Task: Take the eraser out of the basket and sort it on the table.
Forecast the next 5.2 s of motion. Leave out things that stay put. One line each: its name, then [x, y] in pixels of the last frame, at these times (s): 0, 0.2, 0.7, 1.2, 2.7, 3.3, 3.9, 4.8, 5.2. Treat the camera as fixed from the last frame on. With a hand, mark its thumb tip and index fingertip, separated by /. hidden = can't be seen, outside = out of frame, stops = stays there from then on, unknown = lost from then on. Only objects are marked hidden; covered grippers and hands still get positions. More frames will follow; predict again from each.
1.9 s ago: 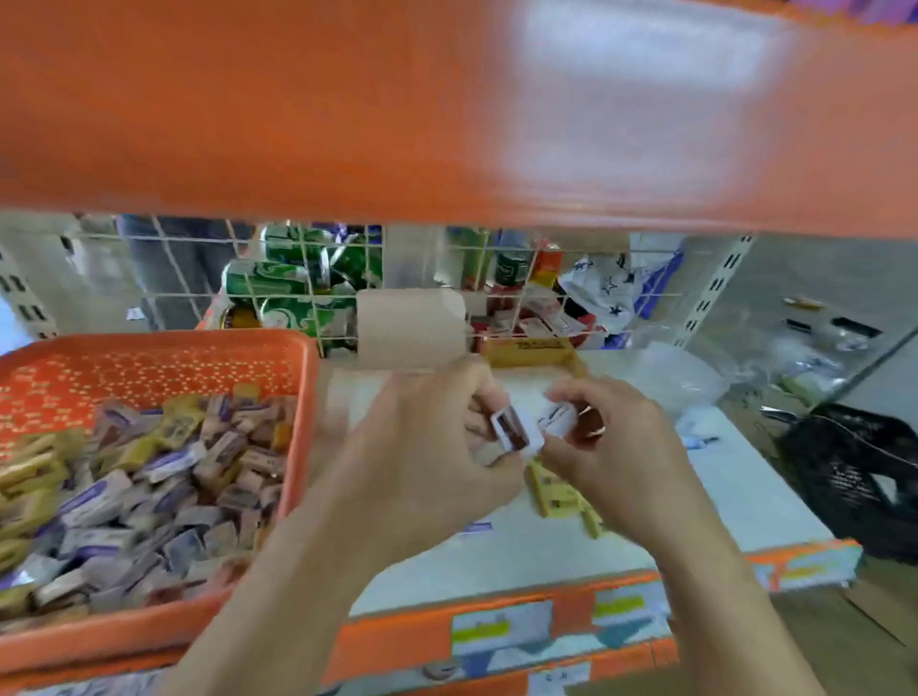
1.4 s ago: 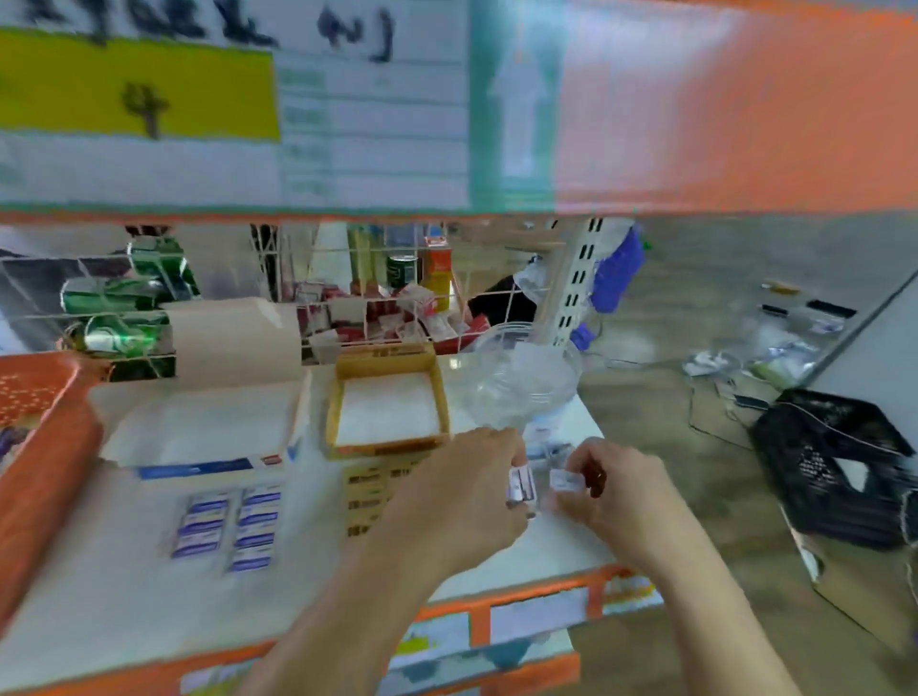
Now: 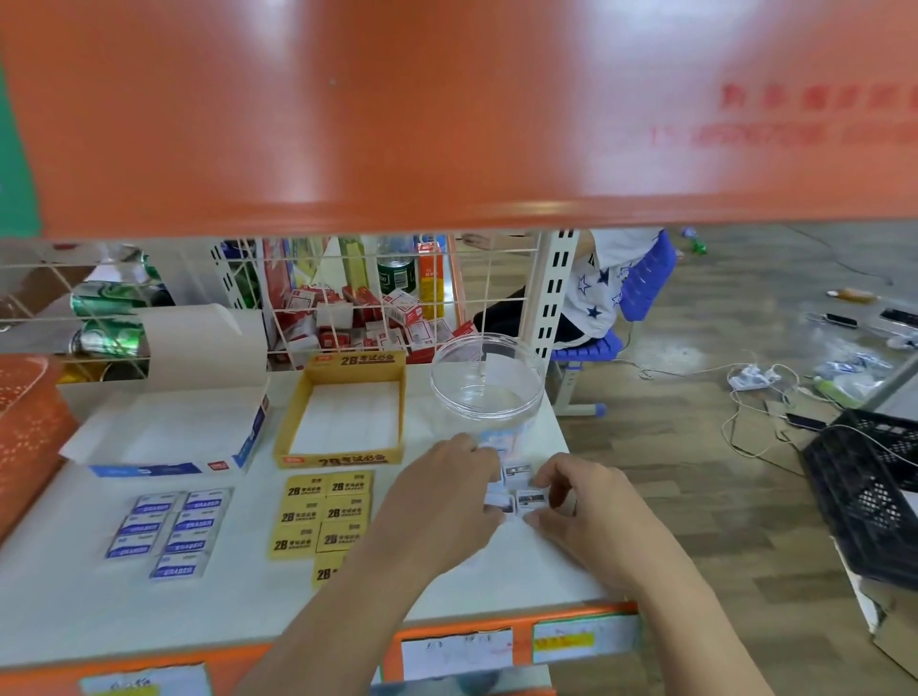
small white pencil sharpener: [531, 501] [528, 497] [523, 495] [519, 494] hidden [514, 491] stops
white and blue eraser: hidden hidden hidden hidden hidden outside [63, 592] [72, 577] outside
white and blue eraser: hidden hidden hidden hidden hidden [147, 464] [181, 587] [151, 592] [152, 590]
left hand: [515, 489]/[505, 460] [508, 485]/[503, 446] [508, 488]/[493, 463] [508, 488]/[497, 449] outside outside [96, 580]/[121, 560] [100, 571]/[103, 545] outside
right hand: [529, 507]/[532, 487] [525, 506]/[534, 476] [516, 495]/[507, 460] [510, 500]/[508, 443] outside [125, 485]/[83, 485] [155, 601]/[147, 582] [122, 578]/[122, 544] outside

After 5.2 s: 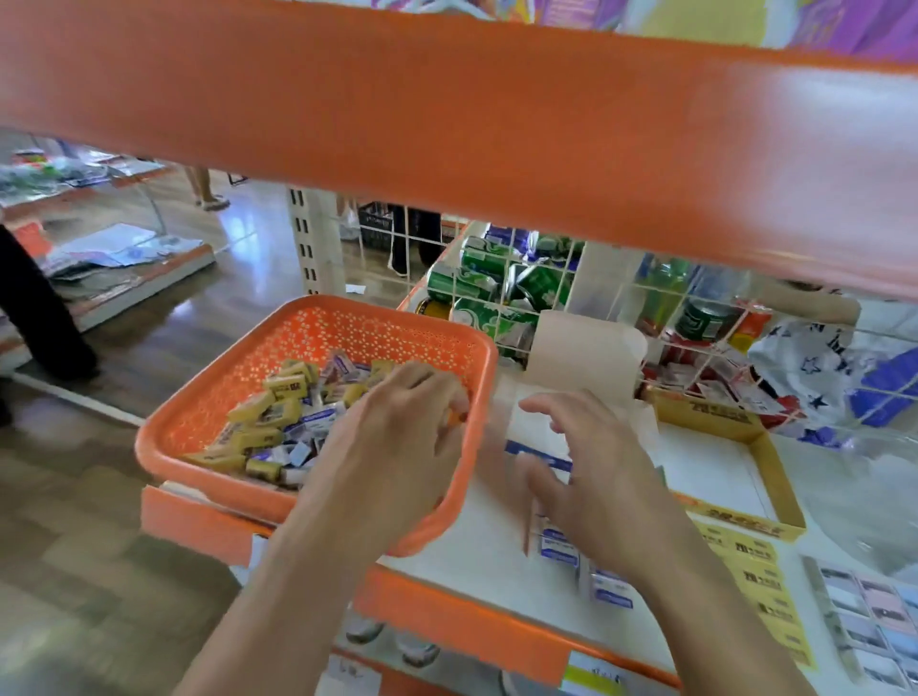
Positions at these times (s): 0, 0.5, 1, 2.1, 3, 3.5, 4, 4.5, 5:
white and blue eraser: hidden hidden hidden [719, 561] [685, 580] [623, 614] [618, 618] stops
yellow 2B eraser: hidden hidden hidden [766, 606] [750, 629] hidden hidden hidden hidden
left hand: [468, 415]/[472, 403] [325, 437]/[328, 421] [360, 425]/[369, 427] [723, 561]/[713, 579] [692, 573]/[704, 566] [587, 562]/[627, 531] [591, 536]/[617, 514] [424, 413]/[434, 395] [361, 431]/[366, 429]
right hand: [516, 447]/[503, 399] [383, 458]/[387, 445] [414, 423]/[400, 422] [744, 622]/[746, 601] [723, 625]/[713, 568] [627, 619]/[616, 590] [621, 623]/[638, 609] [498, 428]/[485, 399] [427, 422]/[420, 412]

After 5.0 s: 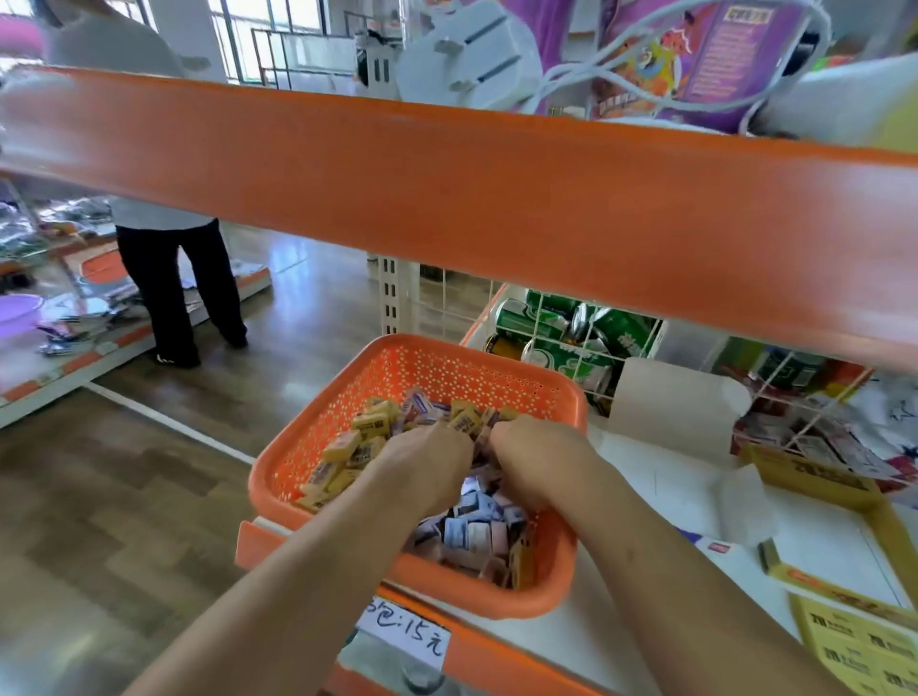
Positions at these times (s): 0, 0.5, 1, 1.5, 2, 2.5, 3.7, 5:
white and blue eraser: hidden hidden [699, 520] [686, 550] [707, 644] [672, 694] [688, 689] [688, 689]
white and blue eraser: hidden hidden [712, 589] [660, 654] [667, 655] stops
left hand: [444, 476]/[447, 473] [476, 463]/[484, 456] [673, 508]/[708, 515] [681, 551]/[715, 520] [699, 602]/[707, 608] [651, 641]/[662, 653] [696, 592]/[694, 567] [439, 455]/[447, 440]
right hand: [512, 471]/[502, 458] [538, 412]/[527, 411] [716, 603]/[738, 614] [670, 661]/[678, 662] [712, 665]/[701, 657] [742, 657]/[719, 630] [741, 627]/[734, 575] [497, 456]/[493, 437]

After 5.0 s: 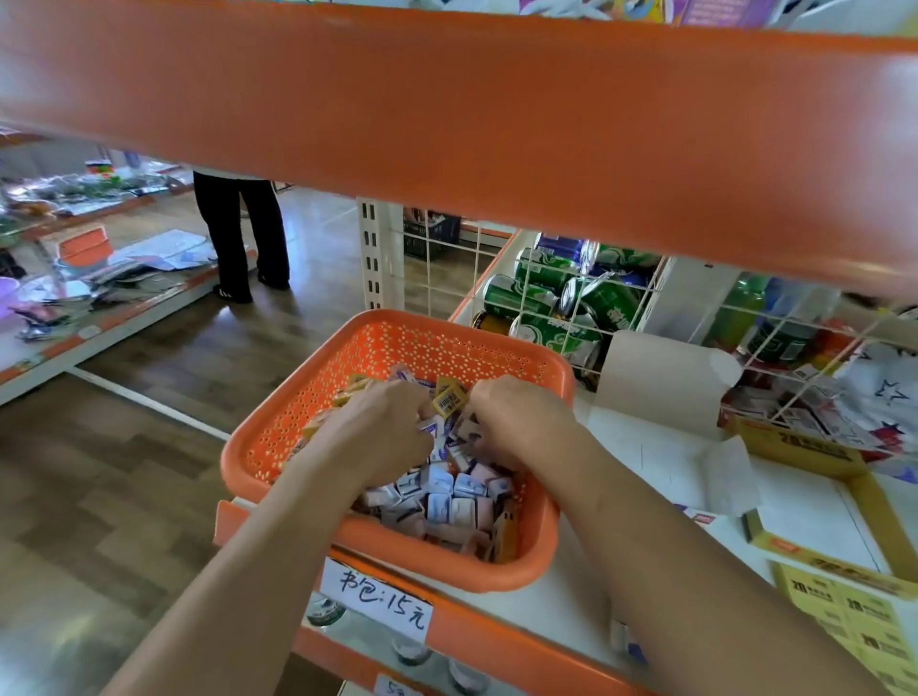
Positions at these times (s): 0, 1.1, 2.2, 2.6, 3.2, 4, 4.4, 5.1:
white and blue eraser: hidden [665, 521] [634, 515] [640, 523] [655, 522] hidden hidden hidden
white and blue eraser: hidden [735, 566] [686, 538] [687, 540] [690, 536] hidden hidden hidden
left hand: [421, 430]/[429, 415] [696, 529]/[690, 516] [643, 501]/[643, 493] [641, 502]/[648, 496] [654, 504]/[662, 480] [376, 414]/[395, 415] [401, 423]/[415, 416] [393, 436]/[409, 427]
right hand: [481, 431]/[477, 412] [757, 570]/[744, 550] [700, 536]/[687, 516] [705, 539]/[688, 515] [721, 529]/[698, 501] [488, 420]/[464, 404] [480, 427]/[461, 407] [455, 419]/[452, 404]

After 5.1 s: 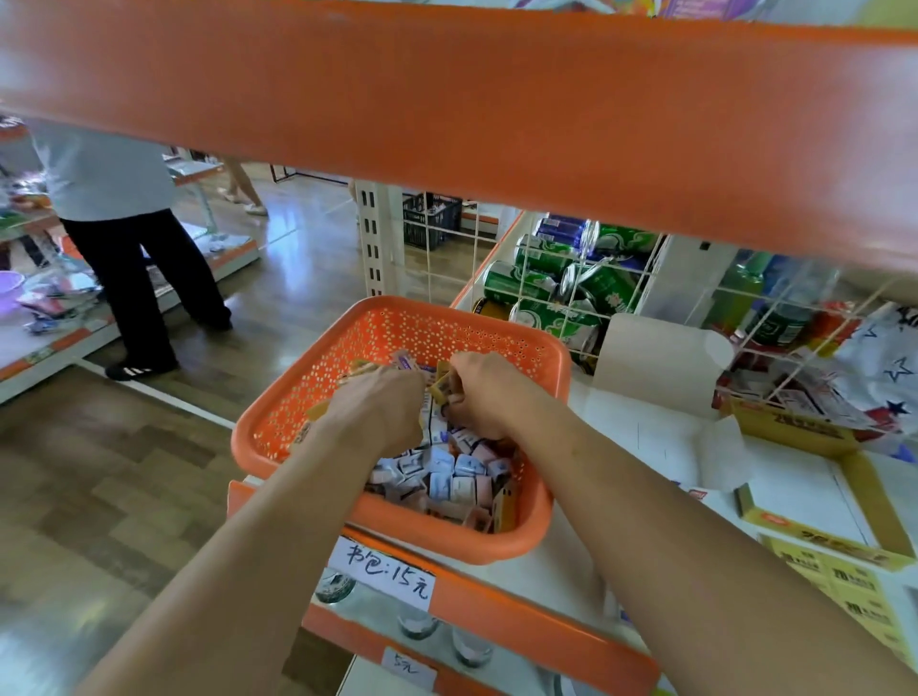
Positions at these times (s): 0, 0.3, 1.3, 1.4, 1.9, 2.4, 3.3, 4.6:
yellow 2B eraser: hidden [434, 396] [662, 511] [654, 515] [644, 510] [657, 512] outside hidden
white and blue eraser: hidden [460, 394] [709, 579] [703, 576] [697, 554] [706, 542] [724, 552] [724, 552]
left hand: [396, 420]/[411, 411] [437, 407]/[436, 391] [666, 517]/[685, 503] [655, 520]/[673, 507] [641, 518]/[666, 507] [654, 520]/[674, 501] outside [623, 475]/[619, 432]
right hand: [456, 402]/[453, 388] [466, 365]/[458, 368] [709, 552]/[708, 538] [694, 549]/[704, 548] [685, 558]/[704, 551] [690, 538]/[713, 531] outside [659, 477]/[638, 410]

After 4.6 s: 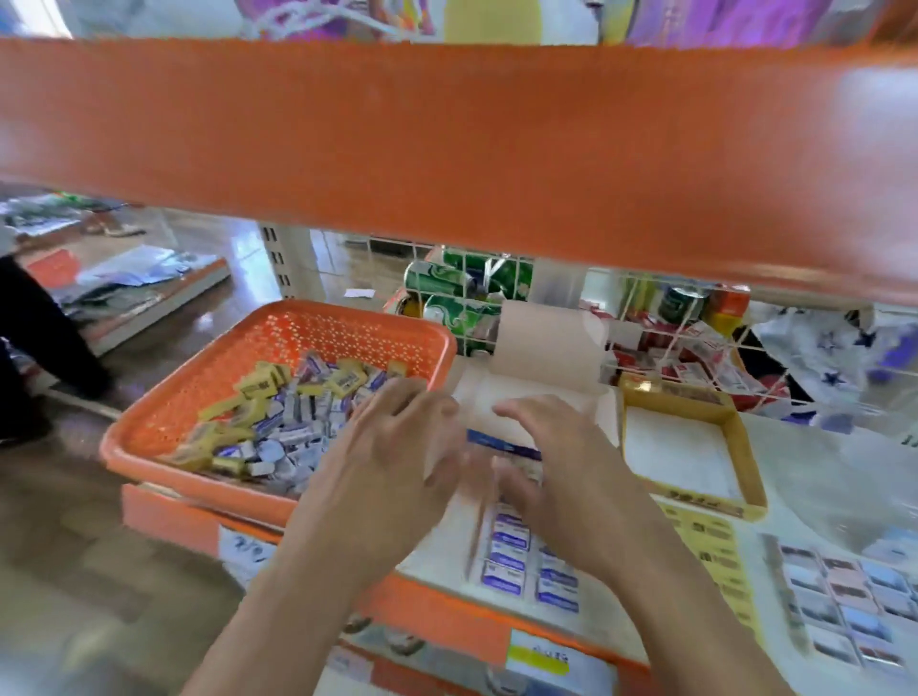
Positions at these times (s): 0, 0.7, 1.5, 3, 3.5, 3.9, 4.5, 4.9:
yellow 2B eraser: hidden hidden [368, 346] [638, 587] [626, 586] [626, 597] [626, 613] [626, 615]
yellow 2B eraser: hidden hidden [440, 368] [684, 642] [673, 640] [664, 635] [657, 628] [661, 614]
left hand: [459, 445]/[459, 406] [261, 381]/[280, 363] [363, 320]/[386, 310] [634, 582]/[651, 570] [623, 583]/[639, 572] [619, 595]/[656, 604] [619, 585]/[644, 584] [608, 578]/[644, 583]
right hand: [488, 443]/[475, 384] [361, 391]/[345, 381] [423, 376]/[435, 351] [677, 598]/[681, 615] [666, 633]/[668, 624] [651, 620]/[675, 621] [658, 628]/[658, 635] [648, 609]/[667, 629]

